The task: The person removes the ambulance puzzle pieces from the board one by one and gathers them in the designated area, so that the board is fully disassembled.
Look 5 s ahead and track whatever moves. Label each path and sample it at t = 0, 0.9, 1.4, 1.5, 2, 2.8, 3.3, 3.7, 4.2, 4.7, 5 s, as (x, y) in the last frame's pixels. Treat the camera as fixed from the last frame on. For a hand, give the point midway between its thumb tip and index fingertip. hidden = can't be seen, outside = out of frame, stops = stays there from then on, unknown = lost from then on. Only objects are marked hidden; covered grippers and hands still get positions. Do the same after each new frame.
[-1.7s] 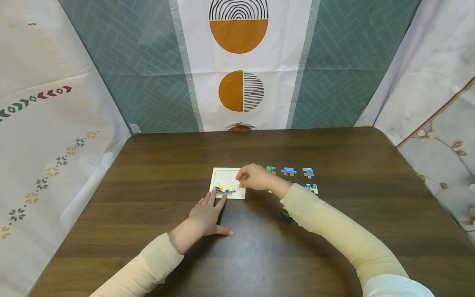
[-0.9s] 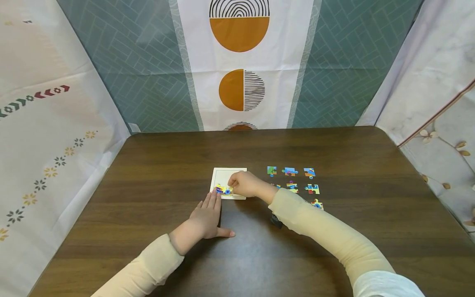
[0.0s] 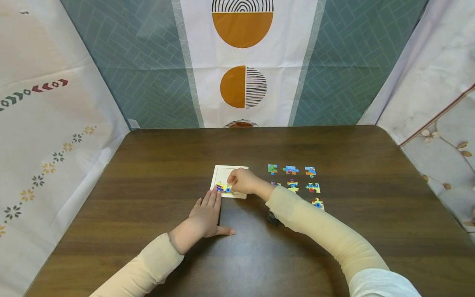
yellow puzzle piece with blue wheel: (227, 189) (227, 189) (227, 190) (226, 190) (227, 190) (232, 189) (249, 189) (268, 190) (288, 194) (299, 202) (303, 205)
right hand: (228, 188) (226, 187) (227, 188) (227, 188) (226, 189) (231, 187) (246, 185) (266, 187) (285, 191) (296, 198) (300, 201)

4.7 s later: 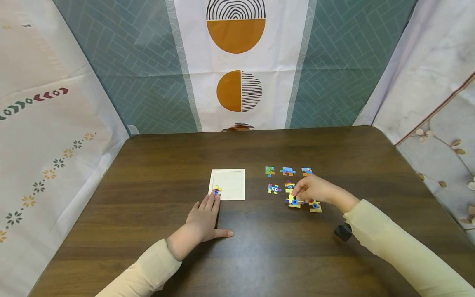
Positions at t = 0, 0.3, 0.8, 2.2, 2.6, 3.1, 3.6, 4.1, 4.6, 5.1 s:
right hand: (293, 198) (296, 201) (296, 202) (269, 193) (245, 189) (221, 188) (214, 186) (213, 185) (214, 187) (218, 185)

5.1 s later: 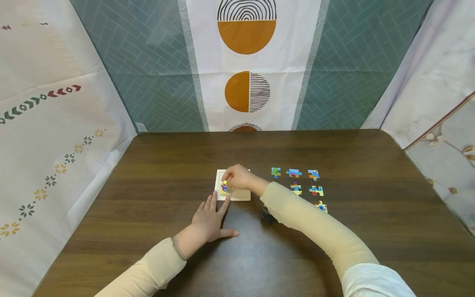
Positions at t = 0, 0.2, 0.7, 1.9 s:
yellow and blue corner puzzle piece: (225, 186) (229, 188) (251, 187) (282, 205)
right hand: (224, 184) (228, 184) (248, 182) (279, 200)

